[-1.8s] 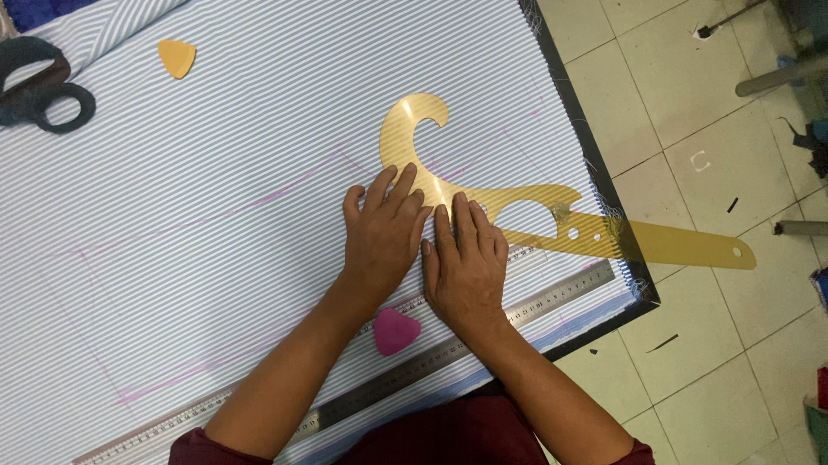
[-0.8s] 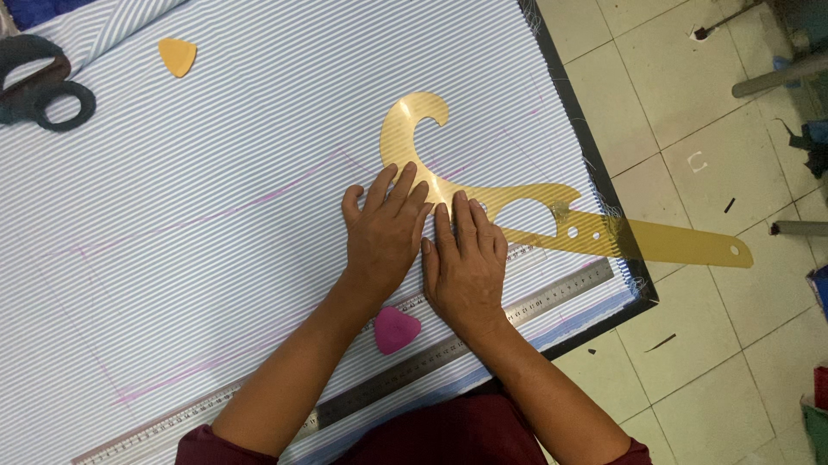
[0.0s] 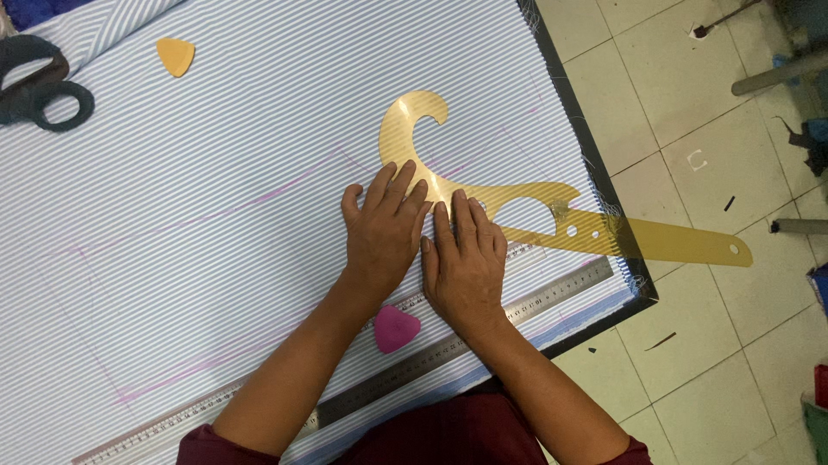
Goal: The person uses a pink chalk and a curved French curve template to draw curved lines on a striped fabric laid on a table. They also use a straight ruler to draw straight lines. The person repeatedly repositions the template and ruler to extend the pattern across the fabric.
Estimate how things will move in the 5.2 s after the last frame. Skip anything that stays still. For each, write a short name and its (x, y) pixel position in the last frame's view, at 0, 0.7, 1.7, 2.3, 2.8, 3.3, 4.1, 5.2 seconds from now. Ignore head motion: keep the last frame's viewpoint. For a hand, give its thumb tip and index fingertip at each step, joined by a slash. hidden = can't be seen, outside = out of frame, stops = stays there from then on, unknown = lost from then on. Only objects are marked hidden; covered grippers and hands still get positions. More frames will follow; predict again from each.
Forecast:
yellow French curve template: (494, 203) (495, 202) (491, 205) (455, 205) (454, 205) (457, 205) (487, 213) (454, 202)
pink tailor's chalk: (395, 328) (395, 328) (438, 282) (445, 156) (449, 163) (446, 156) (526, 174) (724, 146)
left hand: (429, 201)/(425, 184) (428, 202)/(431, 183) (426, 201)/(430, 184) (425, 201)/(430, 183) (425, 201)/(429, 183) (424, 203)/(429, 183) (423, 212)/(425, 190) (401, 238)/(402, 213)
right hand: (424, 236)/(437, 204) (424, 236)/(437, 204) (423, 295)/(431, 285) (447, 160)/(453, 158) (453, 167)/(460, 157) (445, 160)/(450, 150) (522, 175)/(529, 173) (729, 149)/(716, 147)

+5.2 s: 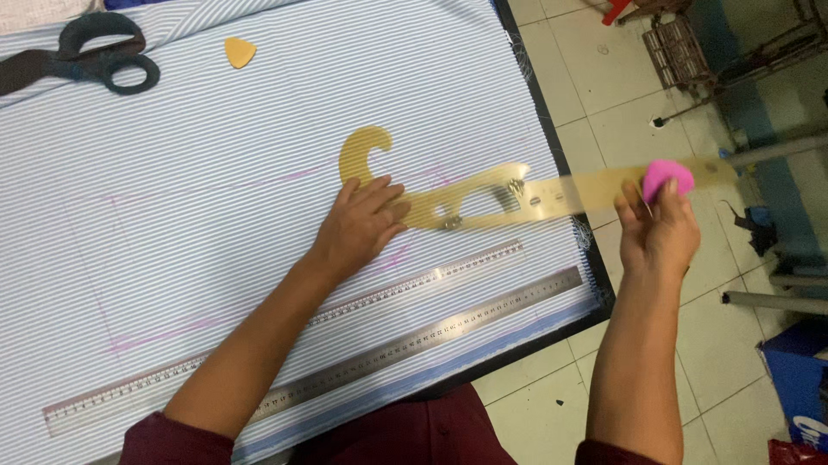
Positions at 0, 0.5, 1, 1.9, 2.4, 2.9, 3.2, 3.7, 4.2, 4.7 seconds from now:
yellow French curve template: (453, 203) (443, 68) (333, 96) (341, 116) (346, 111) (340, 98) (344, 97) (349, 97) (355, 92) (357, 93)
pink tailor's chalk: (666, 178) (561, 44) (497, 181) (410, 211) (387, 214) (462, 168) (439, 182) (439, 183) (437, 184) (458, 177)
left hand: (404, 227)/(408, 204) (406, 137)/(418, 112) (367, 137)/(354, 131) (376, 158)/(360, 157) (377, 150)/(360, 154) (371, 144)/(355, 148) (369, 145)/(359, 149) (348, 126)/(328, 135) (359, 139)/(355, 116) (375, 148)/(355, 116)
right hand: (670, 180)/(662, 180) (563, 44)/(548, 5) (498, 179)/(497, 182) (405, 211)/(412, 206) (385, 213)/(393, 207) (462, 170)/(466, 164) (432, 182)/(434, 171) (435, 185)/(438, 176) (437, 186)/(440, 177) (460, 180)/(461, 155)

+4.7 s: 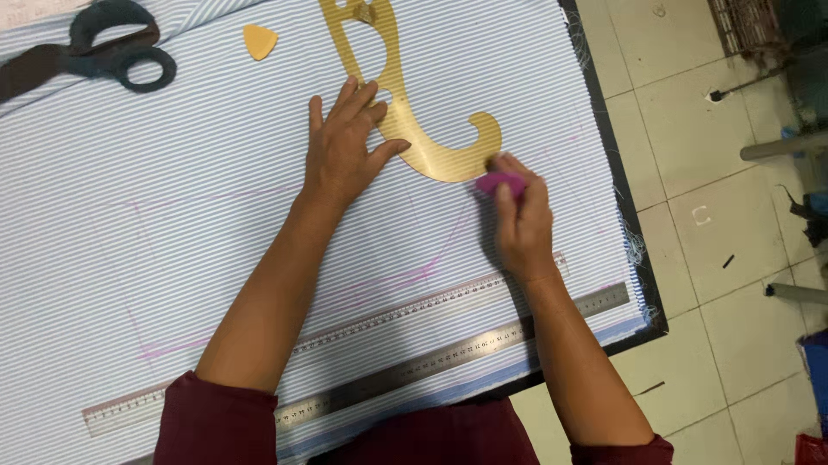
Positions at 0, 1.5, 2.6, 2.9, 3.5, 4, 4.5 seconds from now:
pink tailor's chalk: (499, 185) (511, 159) (510, 164) stops
left hand: (406, 146)/(386, 110) (406, 148)/(384, 108) (396, 134)/(387, 104) (395, 135)/(388, 104) (398, 154)/(390, 118) (439, 240)/(425, 179) (450, 258)/(445, 199)
right hand: (503, 189)/(504, 159) (514, 161)/(512, 150) (513, 164)/(514, 152) (511, 166)/(506, 138) (510, 165)/(506, 142) (511, 160)/(510, 159) (508, 160)/(506, 158)

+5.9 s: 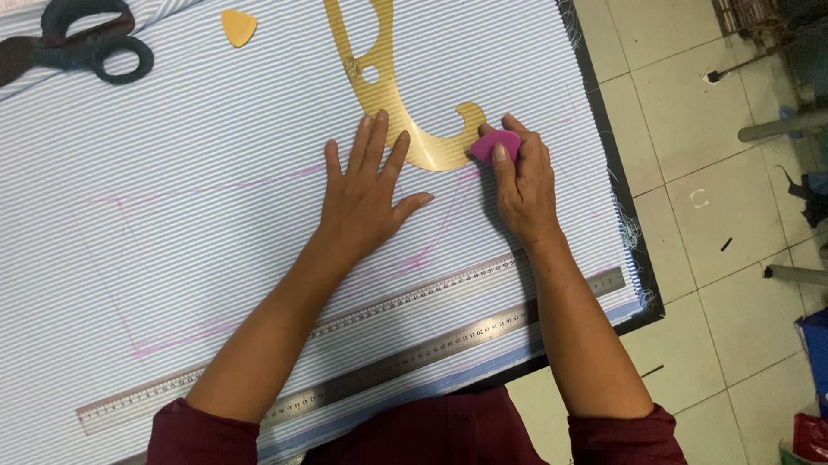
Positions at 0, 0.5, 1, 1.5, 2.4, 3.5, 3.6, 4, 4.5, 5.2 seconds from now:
pink tailor's chalk: (495, 146) (495, 145) (496, 145) (495, 146) (495, 145) (712, 108) (697, 113) (486, 169) (475, 170) (489, 159)
left hand: (430, 198)/(406, 136) (429, 198)/(405, 138) (399, 140)/(400, 137) (386, 108)/(388, 63) (403, 120)/(398, 107) (424, 158)/(395, 129) (423, 159)/(395, 128) (422, 152)/(392, 125) stops
right hand: (499, 146)/(500, 142) (498, 146)/(499, 142) (499, 145)/(500, 142) (499, 148)/(493, 124) (499, 149)/(493, 124) (721, 108)/(708, 131) (696, 113)/(698, 124) (479, 176)/(484, 157) (471, 175)/(474, 155) (486, 163)/(490, 155)

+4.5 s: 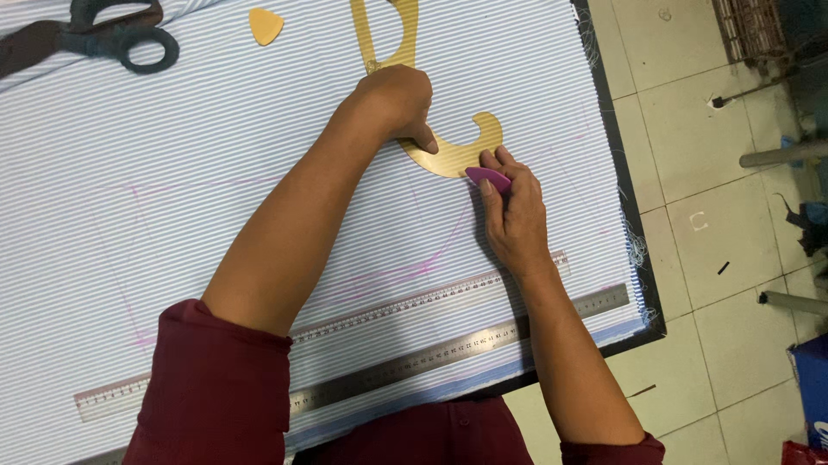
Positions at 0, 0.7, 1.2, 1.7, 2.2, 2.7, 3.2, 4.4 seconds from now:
pink tailor's chalk: (489, 180) (504, 169) (507, 167) (505, 169) (505, 168) (448, 187) (422, 178) (445, 178)
right hand: (485, 184)/(489, 164) (501, 173)/(505, 165) (505, 170)/(508, 161) (502, 172)/(506, 161) (503, 172)/(504, 161) (454, 191)/(454, 185) (426, 180)/(432, 181) (458, 177)/(456, 167)

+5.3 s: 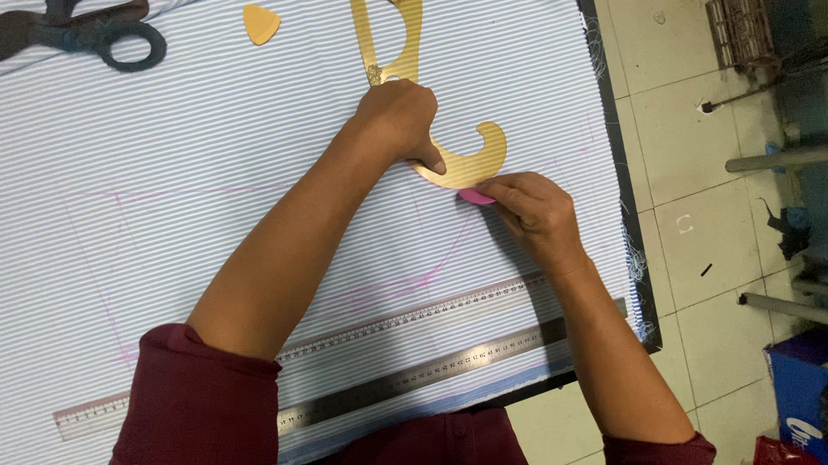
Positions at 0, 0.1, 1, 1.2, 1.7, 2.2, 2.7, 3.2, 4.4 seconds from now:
yellow French curve template: (399, 70) (398, 69) (398, 70) (400, 67) (405, 58) (403, 66) (366, 22) (365, 17) (339, 38)
pink tailor's chalk: (476, 196) (486, 193) (443, 196) (423, 186) (398, 156) (509, 185) (421, 278) stops
left hand: (439, 175)/(415, 136) (440, 176)/(414, 139) (440, 175)/(412, 140) (422, 159)/(414, 141) (414, 152)/(413, 137) (418, 123)/(416, 115) (377, 99)/(386, 85) (392, 211)/(367, 158) (358, 206)/(324, 153)
right hand: (482, 199)/(478, 187) (491, 194)/(490, 182) (450, 200)/(454, 194) (423, 192)/(436, 192) (396, 151)/(408, 166) (500, 188)/(515, 193) (419, 291)/(418, 279) (491, 228)/(485, 231) (556, 286)/(560, 264)

